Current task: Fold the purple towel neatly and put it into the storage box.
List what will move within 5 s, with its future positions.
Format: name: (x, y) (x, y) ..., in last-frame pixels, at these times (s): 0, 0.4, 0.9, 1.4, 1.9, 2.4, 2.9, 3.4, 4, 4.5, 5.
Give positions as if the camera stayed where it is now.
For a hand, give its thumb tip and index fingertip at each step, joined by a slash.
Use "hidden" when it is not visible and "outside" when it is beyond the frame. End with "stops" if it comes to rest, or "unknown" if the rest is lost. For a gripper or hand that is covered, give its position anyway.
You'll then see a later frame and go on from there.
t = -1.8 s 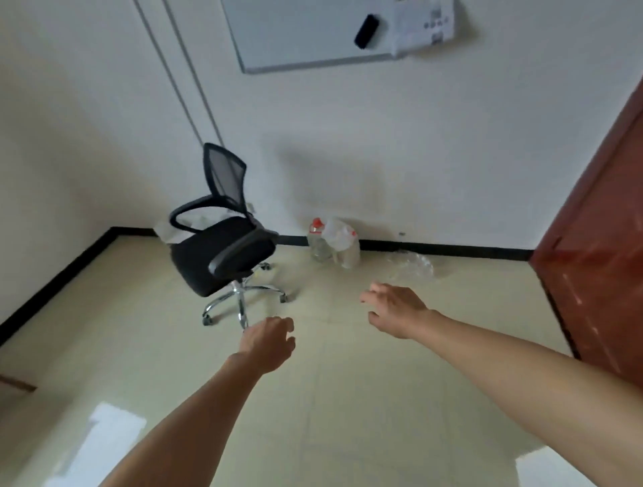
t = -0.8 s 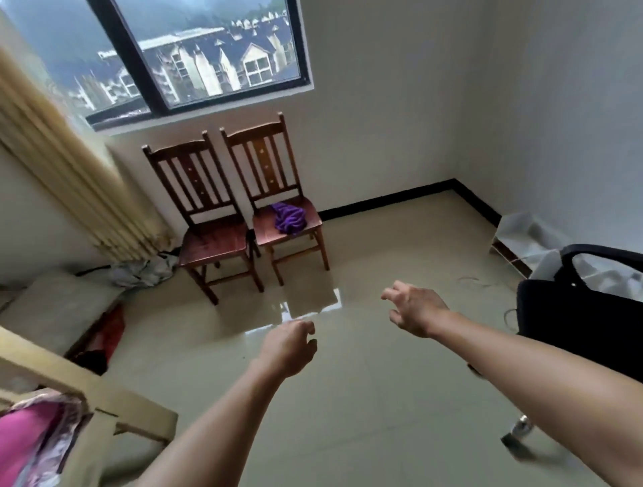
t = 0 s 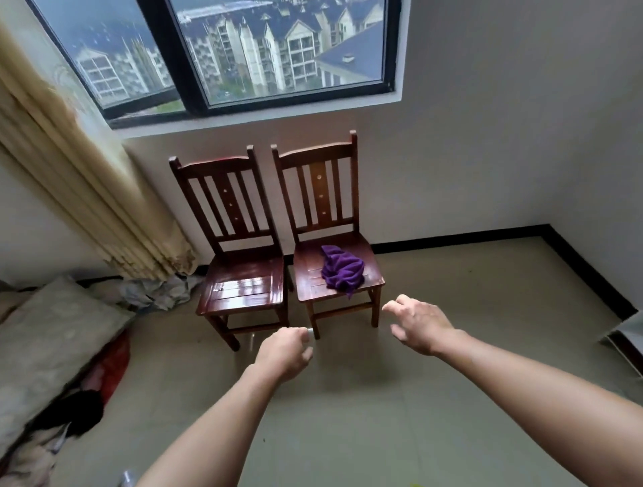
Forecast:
purple towel: (343, 269) (343, 269) (343, 269) (343, 269) (341, 265) (325, 251) (310, 264) (292, 261) (293, 260) (292, 263) (280, 267)
left hand: (310, 345)/(307, 343) (307, 264)/(306, 265) (297, 251)/(296, 255) (311, 258)/(312, 261) (328, 252)/(329, 249) (303, 238)/(305, 241) (293, 248)/(296, 253) (258, 265)/(257, 263) (249, 252)/(239, 252) (262, 272)/(258, 271) (240, 280)/(234, 277)
right hand: (392, 321)/(384, 308) (366, 244)/(362, 237) (344, 235)/(342, 233) (349, 248)/(350, 247) (349, 265)/(354, 266) (333, 255)/(340, 258) (318, 253)/(322, 243) (321, 240)/(321, 241) (331, 248)/(337, 248) (301, 266)/(302, 262) (289, 259)/(294, 257)

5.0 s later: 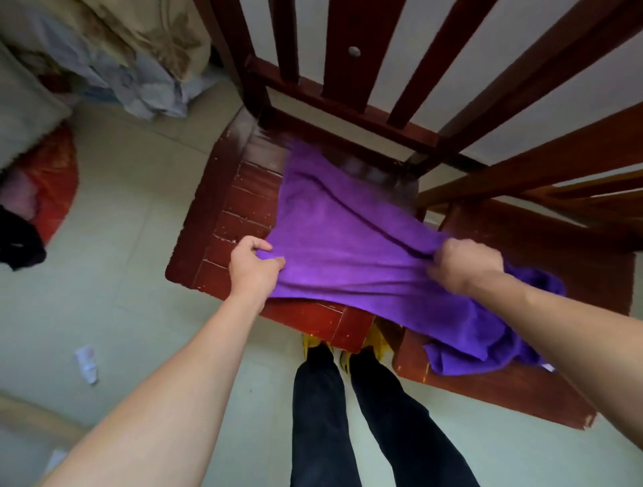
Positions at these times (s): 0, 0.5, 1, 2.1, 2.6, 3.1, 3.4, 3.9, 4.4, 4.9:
purple towel: (392, 266) (349, 276) (326, 254) (357, 260) (409, 274) (410, 260) (398, 259) (418, 286) (422, 290) (443, 293)
left hand: (285, 260)/(271, 250) (232, 275)/(221, 282) (187, 268)/(176, 256) (441, 328)/(439, 316) (462, 345)/(461, 314) (421, 296)/(419, 288) (412, 291)/(413, 291) (467, 367)/(463, 358) (478, 332)/(474, 314) (493, 335)/(493, 302)
right hand: (430, 268)/(442, 257) (301, 184)/(312, 189) (286, 161)/(287, 147) (515, 321)/(527, 323) (603, 273)/(604, 277) (547, 274)/(550, 276) (512, 291)/(515, 289) (599, 343)/(593, 351) (594, 310)/(602, 314) (639, 285)/(632, 294)

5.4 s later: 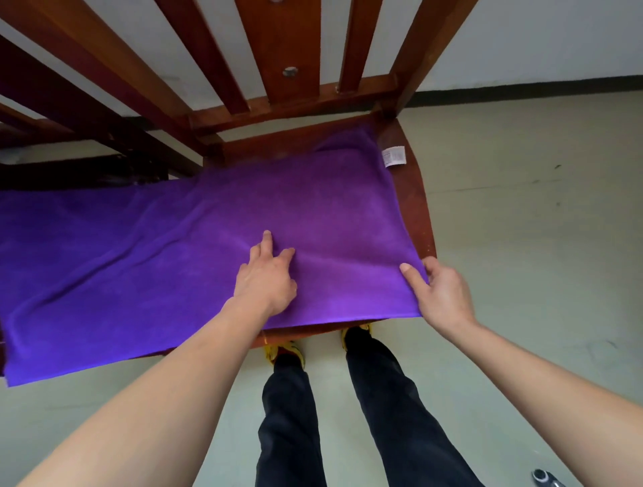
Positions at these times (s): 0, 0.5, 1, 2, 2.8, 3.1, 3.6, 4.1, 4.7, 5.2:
purple towel: (213, 256) (214, 261) (213, 255) (178, 249) (178, 246) (181, 250) (158, 245) (157, 256) (181, 255) (217, 254)
left hand: (290, 277)/(290, 244) (284, 264)/(283, 236) (283, 266)/(279, 234) (4, 208)/outside (31, 286)/(15, 296) (12, 315)/outside outside (38, 236)/(36, 231) (363, 313)/(359, 307) (407, 328)/(404, 319)
right hand: (405, 265)/(421, 285) (369, 145)/(386, 139) (398, 132)/(407, 126) (123, 279)/(114, 256) (112, 292)/(99, 253) (129, 291)/(127, 255) (96, 257)/(90, 222) (154, 238)/(156, 205) (396, 176)/(403, 167) (384, 168)/(387, 170)

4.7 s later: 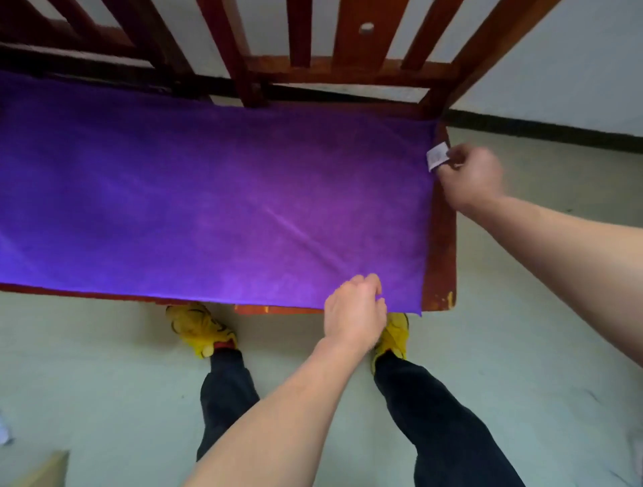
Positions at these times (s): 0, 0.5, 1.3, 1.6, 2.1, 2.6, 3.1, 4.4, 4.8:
purple towel: (206, 199) (242, 207) (113, 215) (38, 211) (55, 199) (60, 197) (114, 186) (78, 194) (81, 196)
left hand: (380, 294)/(376, 289) (416, 324)/(415, 314) (144, 337)/(148, 344) (5, 328)/(13, 333) outside outside (79, 246)/(82, 238) (161, 286)/(153, 303) (105, 293)/(108, 321)
right hand: (439, 164)/(445, 158) (424, 158)/(427, 160) (195, 45)/(184, 46) outside/(1, 27) outside outside (212, 128)/(216, 106) (128, 104)/(155, 110) (156, 89)/(191, 100)

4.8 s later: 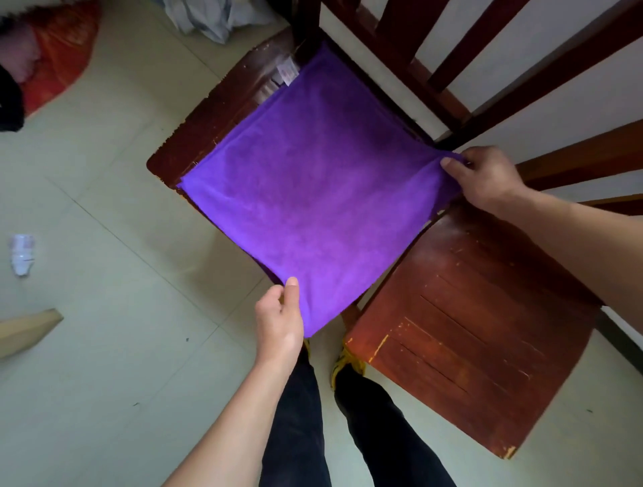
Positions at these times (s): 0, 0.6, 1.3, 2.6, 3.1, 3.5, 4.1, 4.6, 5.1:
purple towel: (320, 186) (337, 211) (352, 217) (316, 182) (300, 171) (296, 168) (263, 231) (263, 196) (274, 188)
left hand: (292, 277)/(289, 308) (318, 322)/(320, 317) (350, 354)/(346, 348) (209, 225)/(208, 227) (225, 156)/(212, 148) (225, 197)/(207, 194) (194, 283)/(195, 280) (208, 185)/(209, 189) (265, 173)/(277, 166)
right hand: (443, 156)/(453, 176) (448, 190)/(455, 155) (473, 239)/(489, 231) (408, 90)/(414, 89) (374, 116)/(384, 118) (336, 143)/(346, 132) (263, 303)/(269, 314) (311, 209)/(308, 210) (306, 173)/(302, 166)

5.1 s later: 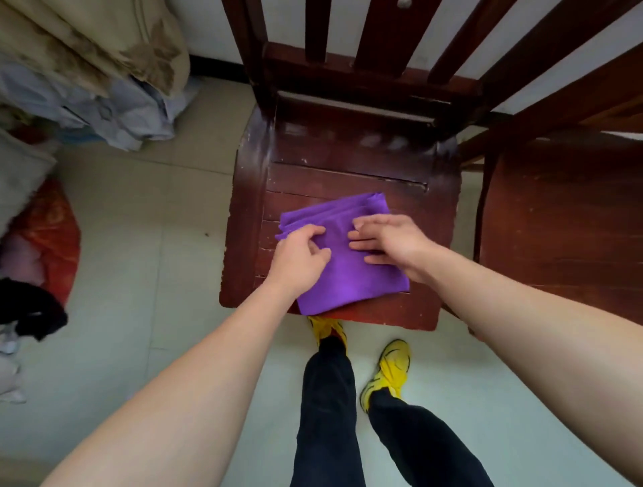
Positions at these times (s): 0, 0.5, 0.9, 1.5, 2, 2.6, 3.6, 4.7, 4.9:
purple towel: (343, 256) (348, 246) (373, 239) (359, 269) (362, 272) (404, 347) hidden hidden hidden
left hand: (326, 248)/(329, 234) (345, 265)/(344, 226) (349, 171)/(347, 202) (316, 258)/(318, 233) (335, 261)/(336, 243) (364, 340)/(372, 325) unknown
right hand: (362, 227)/(355, 223) (367, 267)/(392, 258) (413, 251)/(418, 231) (397, 318)/(389, 312) (377, 295)/(389, 292) (434, 368)/(435, 350) unknown

